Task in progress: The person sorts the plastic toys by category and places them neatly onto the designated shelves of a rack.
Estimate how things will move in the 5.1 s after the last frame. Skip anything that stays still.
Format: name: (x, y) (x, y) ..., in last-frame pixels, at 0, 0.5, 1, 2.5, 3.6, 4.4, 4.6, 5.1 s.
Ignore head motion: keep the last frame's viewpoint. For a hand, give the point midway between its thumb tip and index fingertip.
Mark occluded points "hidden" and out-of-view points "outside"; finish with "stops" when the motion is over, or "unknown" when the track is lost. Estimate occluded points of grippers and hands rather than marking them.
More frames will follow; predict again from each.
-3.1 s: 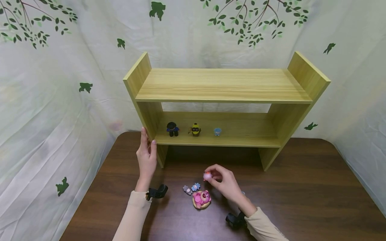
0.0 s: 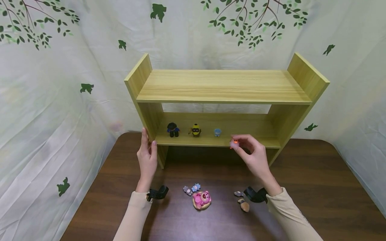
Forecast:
small pink duck figurine: (235, 144) (236, 138) (236, 133) stops
right hand: (227, 143) (230, 136) (228, 130) (228, 130) (228, 129) (232, 129) (236, 130) (240, 142)

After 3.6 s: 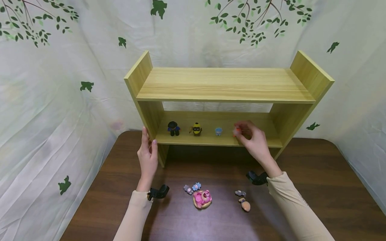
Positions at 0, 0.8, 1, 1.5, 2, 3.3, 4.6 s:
right hand: (229, 129) (234, 128) (237, 130) (242, 142) (239, 156) (234, 186) (232, 190)

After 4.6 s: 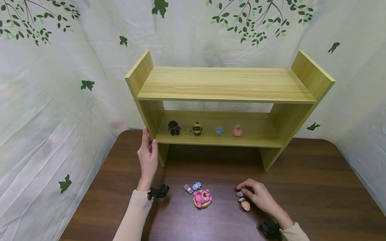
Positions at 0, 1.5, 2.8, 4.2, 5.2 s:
tiny grey and white figurine: (240, 193) (243, 185) (243, 179) (249, 167) (259, 150)
right hand: (232, 190) (233, 185) (235, 179) (242, 166) (253, 149)

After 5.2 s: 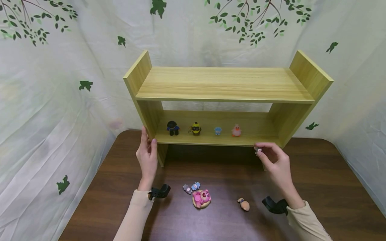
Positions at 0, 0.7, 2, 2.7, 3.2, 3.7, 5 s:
tiny grey and white figurine: (258, 150) (260, 141) (260, 133) stops
right hand: (251, 149) (254, 139) (252, 131) (253, 131) (252, 130) (251, 131) (259, 133)

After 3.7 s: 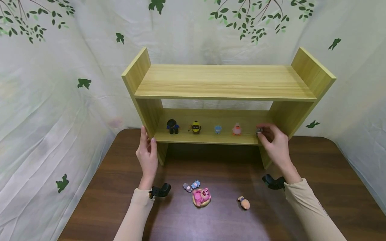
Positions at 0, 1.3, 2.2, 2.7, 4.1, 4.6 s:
right hand: (252, 130) (260, 132) (235, 161) (221, 174) (195, 197) (192, 196)

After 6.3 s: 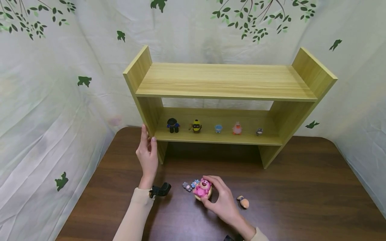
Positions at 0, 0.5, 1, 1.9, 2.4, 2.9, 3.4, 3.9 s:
pink bear toy on a yellow base: (203, 189) (206, 181) (207, 175) (202, 161) (199, 153) (195, 144) (192, 130) (183, 110)
right hand: (196, 187) (201, 179) (201, 173) (196, 158) (193, 151) (190, 143) (187, 128) (178, 107)

